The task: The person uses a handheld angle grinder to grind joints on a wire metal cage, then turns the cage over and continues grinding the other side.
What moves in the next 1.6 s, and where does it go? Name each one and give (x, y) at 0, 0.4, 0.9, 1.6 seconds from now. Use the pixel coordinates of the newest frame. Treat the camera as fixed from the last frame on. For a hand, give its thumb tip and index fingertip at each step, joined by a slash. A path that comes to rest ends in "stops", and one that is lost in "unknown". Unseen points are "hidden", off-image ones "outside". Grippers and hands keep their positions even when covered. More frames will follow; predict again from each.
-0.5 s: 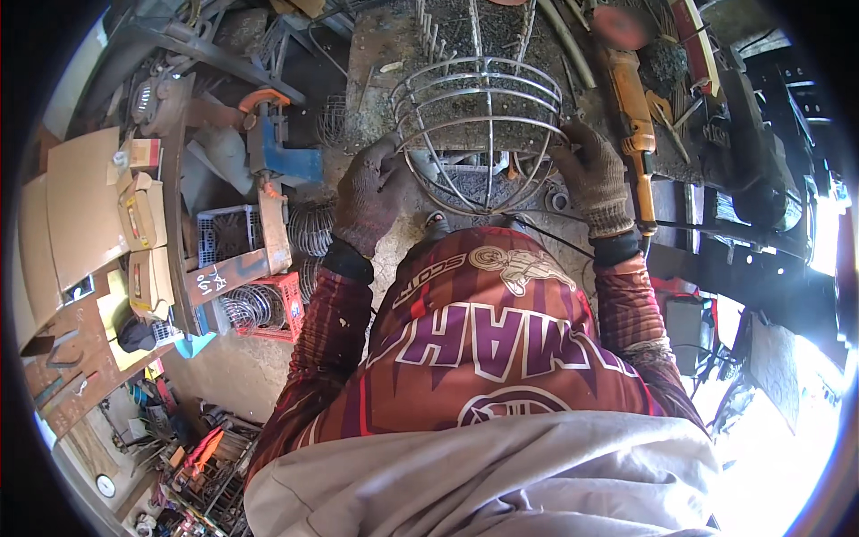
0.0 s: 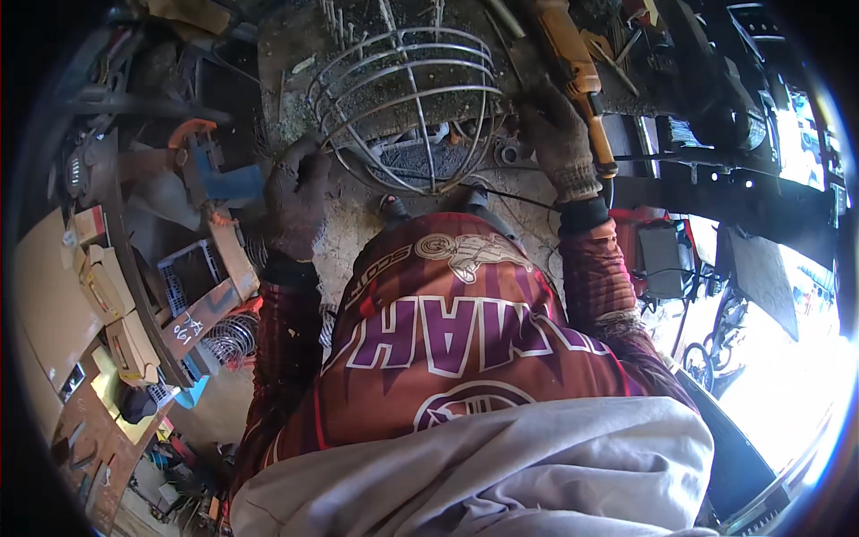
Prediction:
right hand: (524, 110)/(521, 98) (496, 106)/(498, 88) (492, 103)/(493, 83) (508, 102)/(508, 84)

